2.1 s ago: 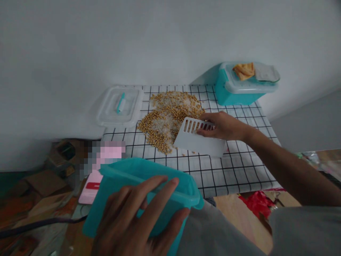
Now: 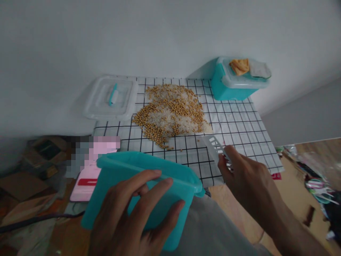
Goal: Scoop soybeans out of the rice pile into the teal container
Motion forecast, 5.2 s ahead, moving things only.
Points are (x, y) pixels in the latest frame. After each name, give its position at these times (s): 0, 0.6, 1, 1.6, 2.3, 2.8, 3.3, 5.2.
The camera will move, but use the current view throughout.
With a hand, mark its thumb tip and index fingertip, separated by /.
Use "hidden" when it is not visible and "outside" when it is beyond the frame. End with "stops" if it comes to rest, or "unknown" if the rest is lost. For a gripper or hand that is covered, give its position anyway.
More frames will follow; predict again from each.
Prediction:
open teal plastic container: (144, 197) (143, 198) (145, 199) (145, 197) (145, 194) (147, 190) (149, 186) hidden
white slotted plastic scraper: (216, 151) (191, 152) (200, 144) (200, 139) (193, 147) (189, 148) (178, 150) (205, 154)
right hand: (224, 161)/(222, 160) (207, 168)/(200, 169) (205, 140)/(206, 139) (201, 133)/(199, 131) (193, 140)/(193, 140) (188, 142)/(190, 143) (187, 154)/(187, 154) (206, 146)/(209, 146)

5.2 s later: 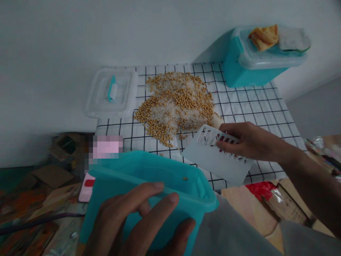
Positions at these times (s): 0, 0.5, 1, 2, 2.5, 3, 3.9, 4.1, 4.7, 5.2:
open teal plastic container: hidden (149, 203) (147, 207) (139, 230) (134, 240) (130, 235) (136, 229) (133, 230) (134, 225) (134, 226)
white slotted plastic scraper: (217, 154) (216, 143) (222, 151) (187, 158) (183, 145) (187, 124) (171, 142) (166, 140) (174, 123) (178, 121)
right hand: (218, 145)/(222, 144) (223, 141)/(222, 138) (232, 152)/(227, 147) (188, 154)/(193, 151) (181, 138)/(188, 135) (184, 116)/(197, 116) (178, 138)/(175, 134) (170, 137)/(169, 131) (179, 120)/(179, 115) (182, 116)/(181, 109)

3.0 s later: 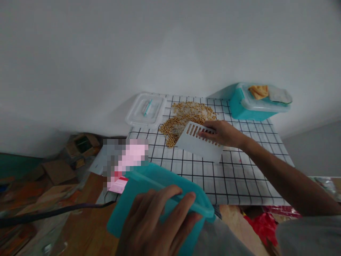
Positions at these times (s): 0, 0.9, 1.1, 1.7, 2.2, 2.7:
open teal plastic container: (161, 207) (166, 202) stops
white slotted plastic scraper: (200, 141) (189, 151) (185, 149) (191, 139) (194, 137) (194, 136)
left hand: (187, 211)/(194, 196) (190, 198)/(197, 183) stops
right hand: (200, 134)/(209, 136) (195, 149)/(192, 146) (189, 148)/(187, 144) (196, 137)/(196, 133) (198, 134)/(197, 129) (199, 132)/(198, 128)

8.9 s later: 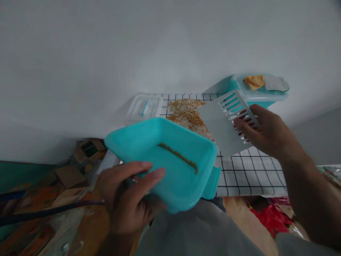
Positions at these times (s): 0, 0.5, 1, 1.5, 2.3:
open teal plastic container: (165, 164) (155, 150) (112, 208) (133, 214) (165, 222)
white slotted plastic scraper: (228, 123) (231, 138) (218, 168) (215, 174) (201, 167)
left hand: (165, 190)/(159, 173) (109, 179)/(116, 145) outside/(81, 238) unknown
right hand: (234, 122)/(240, 122) (239, 136)/(244, 136) (227, 164)/(226, 159) (223, 169)/(224, 167) (207, 164)/(203, 158)

